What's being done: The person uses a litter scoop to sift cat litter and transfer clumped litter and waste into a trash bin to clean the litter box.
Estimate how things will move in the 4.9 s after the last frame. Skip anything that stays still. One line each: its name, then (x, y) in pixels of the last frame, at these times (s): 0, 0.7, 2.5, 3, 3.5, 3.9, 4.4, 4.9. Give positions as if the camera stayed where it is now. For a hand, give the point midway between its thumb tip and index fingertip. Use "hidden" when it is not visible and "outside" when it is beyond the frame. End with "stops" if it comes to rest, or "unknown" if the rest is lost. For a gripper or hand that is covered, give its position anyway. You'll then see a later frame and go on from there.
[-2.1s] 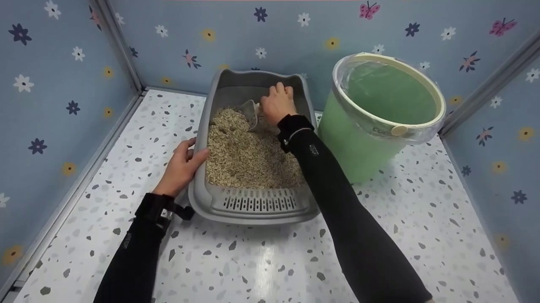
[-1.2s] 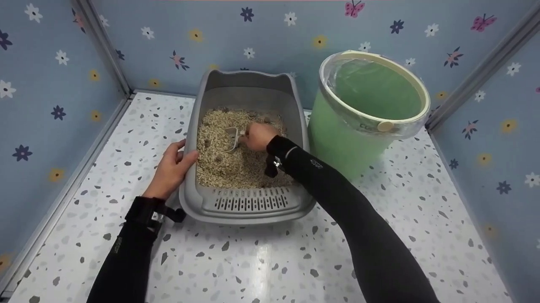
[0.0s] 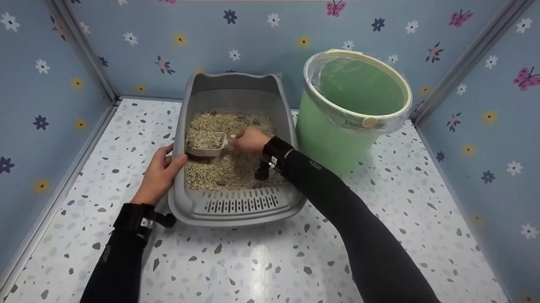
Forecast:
white slotted litter scoop: (206, 143) (215, 124) (244, 125) (251, 130) (259, 134) (258, 129) (264, 139) (254, 139)
right hand: (230, 142) (240, 129) (273, 132) unknown

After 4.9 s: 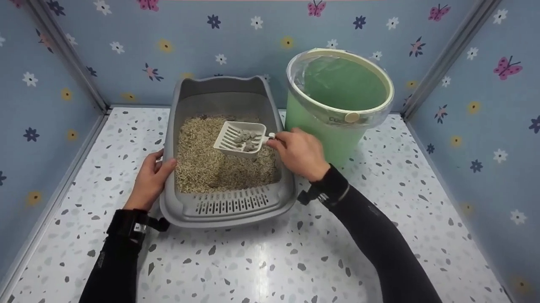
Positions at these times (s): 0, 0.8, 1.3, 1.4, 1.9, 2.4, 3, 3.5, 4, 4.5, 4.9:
white slotted litter scoop: (240, 139) (249, 129) (276, 88) (285, 80) (328, 70) (330, 82) (336, 84) (330, 58) (273, 109) (261, 146) (258, 165)
right hand: (270, 142) (279, 136) (305, 95) (314, 86) (349, 75) (354, 78) (367, 77) (360, 60) (301, 105) (279, 131) (263, 136)

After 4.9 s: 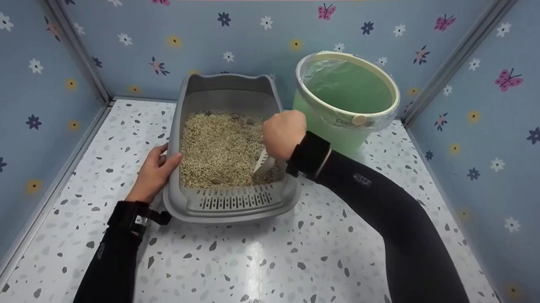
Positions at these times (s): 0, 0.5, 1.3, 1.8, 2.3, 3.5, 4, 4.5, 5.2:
white slotted litter scoop: (264, 163) (256, 152) (208, 105) (204, 108) (227, 111) (213, 113) (216, 115) (245, 119) (258, 140)
right hand: (270, 135) (256, 121) (224, 99) (220, 103) (241, 103) (226, 110) (229, 106) (255, 107) (256, 117)

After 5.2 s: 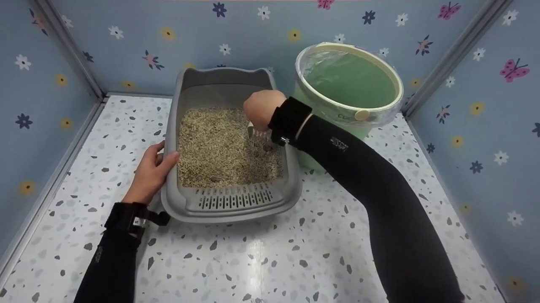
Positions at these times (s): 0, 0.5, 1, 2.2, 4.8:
white slotted litter scoop: (257, 136) (258, 140) (261, 152) (241, 153) hidden
right hand: (255, 113) (259, 121) (262, 128) (244, 120) unknown

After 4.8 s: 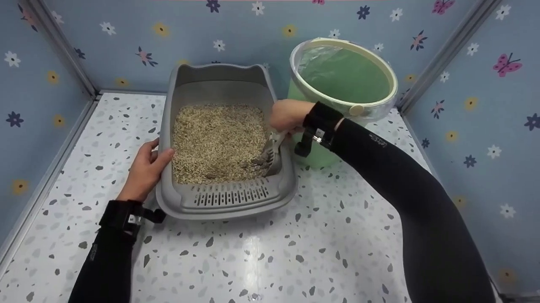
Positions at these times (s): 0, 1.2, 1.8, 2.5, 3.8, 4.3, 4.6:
white slotted litter scoop: hidden (254, 157) (248, 162) (225, 167) (208, 167) (206, 168) (200, 168)

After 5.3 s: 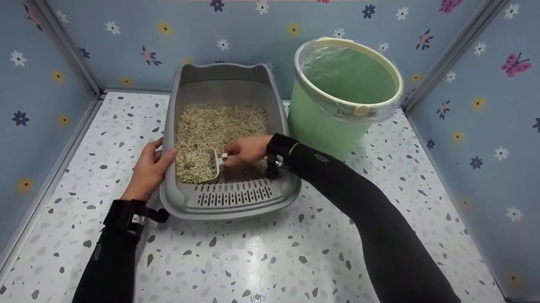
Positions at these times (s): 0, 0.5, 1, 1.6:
white slotted litter scoop: (200, 166) (198, 163) (209, 145) (230, 131)
right hand: (224, 160) (225, 159) (238, 145) (258, 145)

